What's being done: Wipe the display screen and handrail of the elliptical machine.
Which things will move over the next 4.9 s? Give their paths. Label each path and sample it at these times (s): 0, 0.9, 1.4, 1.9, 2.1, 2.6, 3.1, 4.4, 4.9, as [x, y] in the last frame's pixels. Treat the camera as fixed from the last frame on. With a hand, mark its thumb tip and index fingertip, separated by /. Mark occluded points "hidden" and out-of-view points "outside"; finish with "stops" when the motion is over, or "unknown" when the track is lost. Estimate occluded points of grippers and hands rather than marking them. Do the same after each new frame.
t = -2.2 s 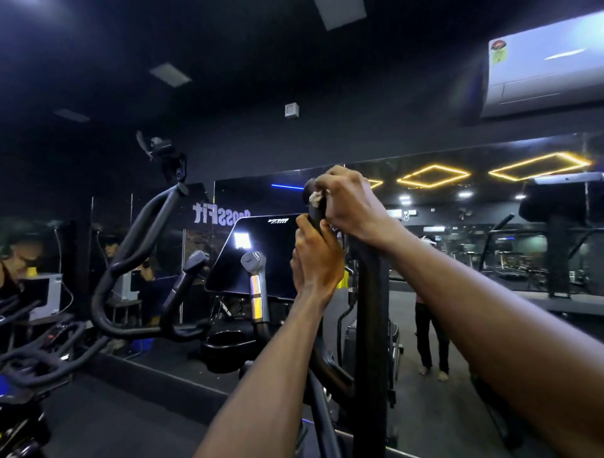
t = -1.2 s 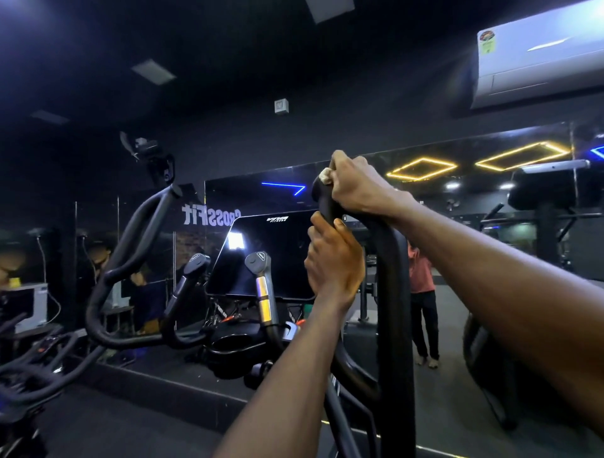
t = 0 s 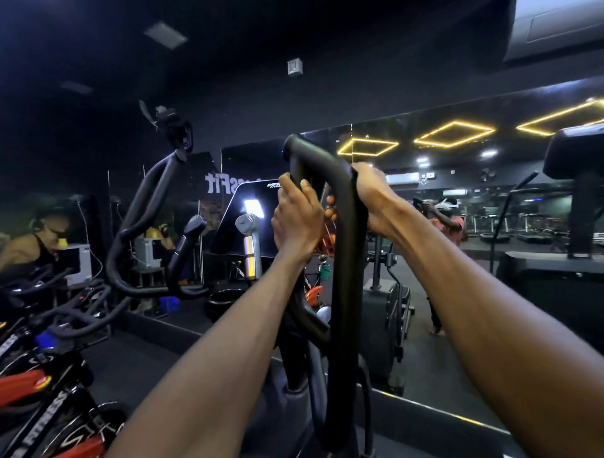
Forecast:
crumpled white wipe: hidden hidden hidden [334, 146] [278, 151] [284, 180] [289, 188] [281, 226] [283, 221]
left hand: [302, 182]/[293, 181] [304, 184]/[293, 185] [301, 190]/[295, 198] [295, 204]/[309, 234] [290, 203]/[310, 233] [284, 227]/[310, 247] [291, 237]/[309, 252] [291, 241]/[307, 260] [284, 241]/[300, 260]
right hand: [349, 172]/[328, 190] [363, 225]/[330, 239] [370, 229]/[345, 235] [325, 153]/[331, 135] [287, 174]/[281, 155] [289, 221]/[290, 204] [302, 218]/[293, 195] [288, 233]/[287, 235] [290, 247]/[283, 242]

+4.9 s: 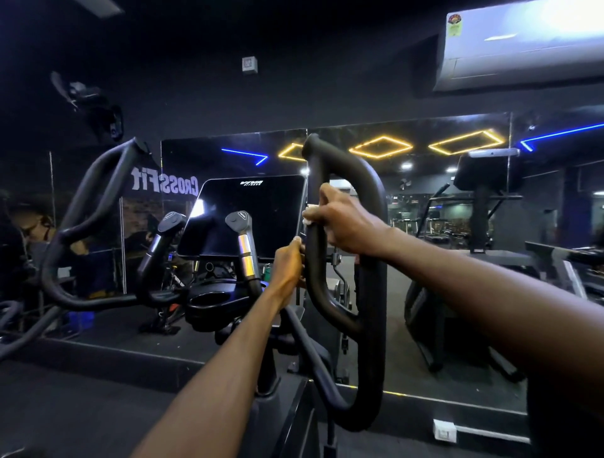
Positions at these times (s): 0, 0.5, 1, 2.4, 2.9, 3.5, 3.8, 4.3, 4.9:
crumpled white wipe: [309, 216] [320, 304] [336, 315] [321, 321] [323, 293] [330, 187] [328, 174] [323, 234] [319, 302]
left hand: [298, 237]/[314, 254] [301, 236]/[317, 252] [299, 243]/[315, 261] [289, 247]/[303, 265] [295, 245]/[310, 261] [295, 240]/[307, 257] [296, 240]/[305, 259] [293, 247]/[304, 265] [297, 261]/[310, 276]
right hand: [316, 241]/[308, 236] [334, 301]/[318, 297] [345, 305]/[335, 311] [326, 315]/[320, 313] [327, 293]/[327, 289] [331, 192]/[322, 191] [329, 180]/[317, 191] [314, 209]/[316, 218] [317, 337]/[341, 291]

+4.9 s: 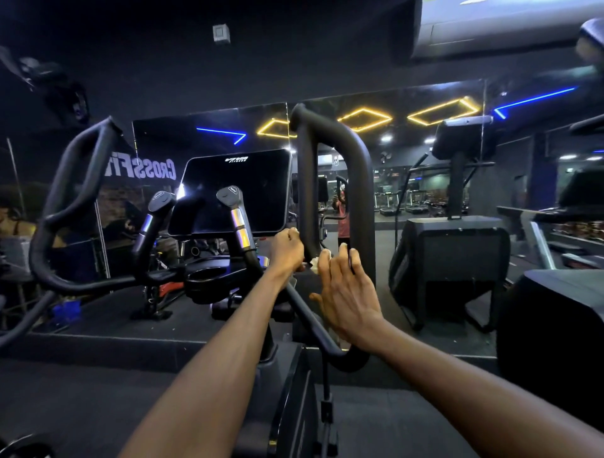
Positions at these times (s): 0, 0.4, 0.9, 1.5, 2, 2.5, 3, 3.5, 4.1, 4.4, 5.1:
crumpled white wipe: [314, 264] [325, 271] [318, 272] [317, 256] [325, 272] [340, 261] [342, 226] [343, 196] [338, 189] [334, 142] [331, 132]
left hand: [291, 229]/[304, 242] [294, 245]/[309, 253] [299, 248]/[305, 252] [299, 253]/[304, 255] [301, 253]/[303, 251] [331, 246]/[333, 247] [345, 236]/[354, 227] [344, 199]/[347, 196] [352, 190]/[363, 202] [341, 144]/[348, 161] [327, 139]/[330, 138]
right hand: [315, 295]/[334, 252] [330, 297]/[340, 256] [340, 285]/[334, 257] [337, 274]/[325, 256] [339, 279]/[333, 276] [349, 260]/[351, 260] [384, 236]/[381, 227] [385, 217]/[379, 207] [376, 166]/[370, 176] [374, 158]/[357, 176] [375, 160]/[357, 175]

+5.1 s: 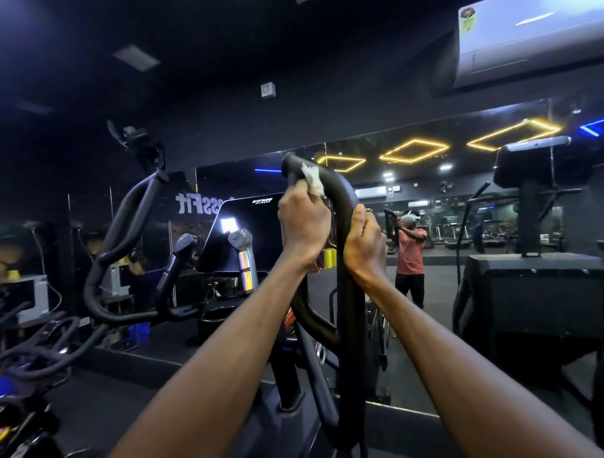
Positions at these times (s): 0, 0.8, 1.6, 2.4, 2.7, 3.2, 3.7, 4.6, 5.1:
crumpled white wipe: [312, 179] [344, 221] [352, 224] [354, 293] [353, 288] [357, 339] [338, 348] [336, 392] [338, 399]
left hand: [307, 187]/[313, 185] [339, 235]/[339, 229] [361, 230]/[340, 204] [369, 316]/[357, 280] [374, 315]/[348, 278] [362, 376]/[355, 330] [361, 374]/[334, 344] [339, 417]/[342, 394] [343, 449]/[347, 401]
right hand: [361, 205]/[349, 220] [361, 212]/[344, 229] [363, 225]/[346, 255] [374, 266]/[365, 275] [373, 269]/[363, 279] [366, 281]/[357, 296] [331, 303]/[347, 298] [337, 305]/[350, 301] [346, 328]/[347, 334]

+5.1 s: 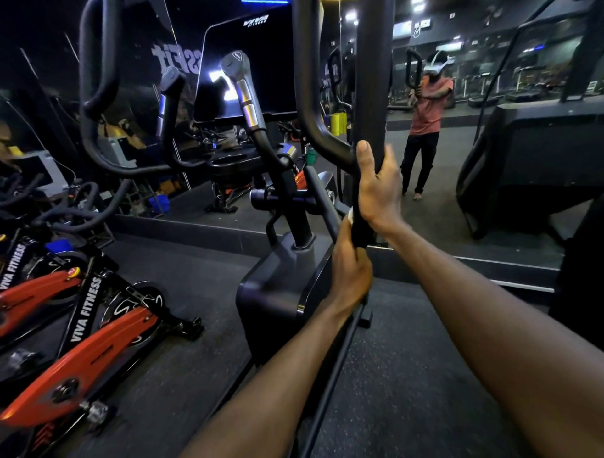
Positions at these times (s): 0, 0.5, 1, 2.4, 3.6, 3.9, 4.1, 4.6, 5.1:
crumpled white wipe: [350, 216] hidden hidden [333, 196] [330, 224] [340, 233] [349, 241] [401, 250] [370, 224]
left hand: [353, 252]/[358, 217] [356, 254]/[355, 231] [336, 260]/[350, 222] [322, 223]/[330, 190] [354, 249]/[356, 236] [358, 260]/[362, 236] [354, 257]/[359, 228] [360, 250]/[365, 227] [350, 189]/[356, 191]
right hand: [363, 144]/[362, 155] [354, 200]/[363, 207] [344, 228]/[355, 239] [335, 232]/[348, 245] [355, 263]/[350, 268] [375, 265]/[362, 269] [368, 252]/[360, 261] [407, 234]/[404, 245] [375, 221]/[349, 228]

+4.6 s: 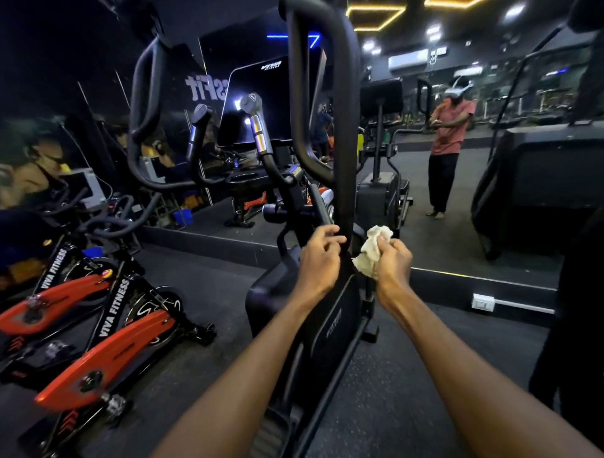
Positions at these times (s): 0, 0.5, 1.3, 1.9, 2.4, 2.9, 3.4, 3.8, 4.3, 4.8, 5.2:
crumpled white wipe: [372, 250] [352, 230] [346, 234] [326, 230] [318, 231] [314, 216] [309, 206] [308, 189] [310, 188] [313, 219] [316, 235]
left hand: [334, 247]/[341, 230] [330, 200]/[335, 202] [330, 204]/[338, 218] [314, 231]/[338, 224] [313, 241]/[317, 235] [313, 232]/[317, 229] [310, 225]/[315, 218] [318, 215]/[318, 210] [309, 229]/[314, 222] [311, 238]/[315, 231] [317, 246]/[326, 240]
right hand: [377, 237]/[373, 246] [355, 227]/[335, 234] [342, 238]/[342, 245] [328, 233]/[318, 233] [324, 229]/[316, 233] [320, 213]/[313, 219] [320, 202]/[311, 206] [317, 187]/[308, 190] [316, 192]/[307, 194] [318, 213]/[315, 220] [321, 227]/[317, 236]

